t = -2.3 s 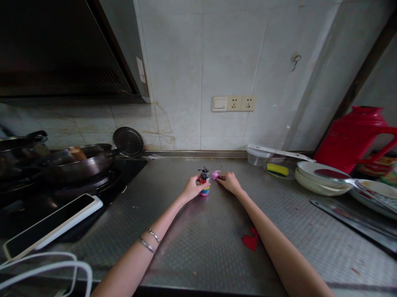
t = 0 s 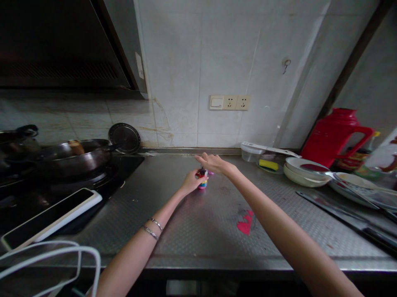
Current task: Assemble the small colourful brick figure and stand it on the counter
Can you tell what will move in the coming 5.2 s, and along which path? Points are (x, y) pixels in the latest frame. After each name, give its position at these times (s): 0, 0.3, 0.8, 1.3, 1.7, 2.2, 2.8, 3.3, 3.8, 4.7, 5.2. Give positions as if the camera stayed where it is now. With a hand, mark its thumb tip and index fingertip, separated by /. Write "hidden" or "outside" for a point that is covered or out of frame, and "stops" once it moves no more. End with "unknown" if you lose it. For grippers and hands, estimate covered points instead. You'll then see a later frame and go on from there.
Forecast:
small rainbow-striped cylindrical body: (202, 181) (202, 180) (202, 180) (202, 181) (202, 180) (196, 173) (196, 174) (204, 181) stops
left hand: (207, 177)/(205, 175) (207, 178)/(205, 174) (207, 178)/(205, 174) (207, 177)/(206, 174) (207, 177)/(206, 174) (200, 171)/(198, 168) (202, 171)/(200, 167) (209, 177)/(207, 174) (208, 177)/(206, 175) stops
right hand: (198, 163)/(194, 158) (197, 162)/(192, 155) (196, 149)/(202, 153) (202, 161)/(200, 167) (210, 168)/(208, 172) (199, 189)/(194, 189) (203, 176)/(201, 176) (206, 164)/(204, 163) (204, 159)/(205, 168) (212, 169)/(213, 163) (209, 167)/(211, 162)

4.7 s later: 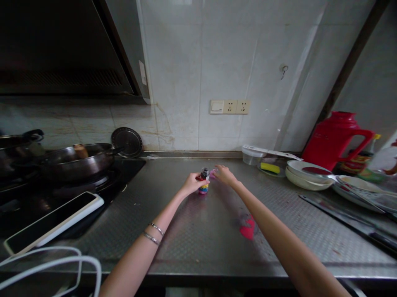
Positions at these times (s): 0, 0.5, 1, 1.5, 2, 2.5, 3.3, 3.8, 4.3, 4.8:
pink cap with loop: (213, 175) (213, 170) (206, 166) stops
right hand: (214, 173)/(215, 166) (211, 171)/(213, 165) (207, 169)/(205, 161) (206, 172)/(203, 167) (205, 176)/(206, 158) (216, 176)/(213, 162) (217, 176)/(215, 162) (216, 177)/(215, 163) (215, 178)/(215, 163) (213, 180)/(213, 163)

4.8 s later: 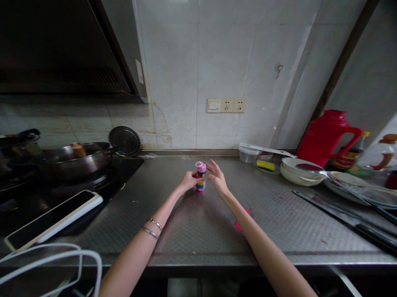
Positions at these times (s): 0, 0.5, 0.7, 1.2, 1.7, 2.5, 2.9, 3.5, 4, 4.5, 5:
small rainbow-striped cylindrical body: (201, 181) (201, 182) (200, 182) (200, 182) (201, 181) (254, 170) (258, 173) (263, 178) stops
pink cap with loop: (202, 167) (202, 168) (202, 168) (201, 168) (201, 167) (257, 160) (261, 162) (267, 164) stops
left hand: (206, 179)/(204, 177) (206, 180)/(204, 178) (206, 180)/(204, 178) (206, 180)/(203, 179) (206, 179)/(202, 176) (200, 175)/(196, 172) (194, 177)/(193, 176) (192, 181)/(193, 178) (189, 182)/(192, 177) stops
right hand: (210, 177)/(210, 161) (208, 176)/(209, 161) (207, 177)/(208, 161) (208, 178)/(210, 161) (200, 187)/(202, 173) (248, 176)/(251, 170) unknown

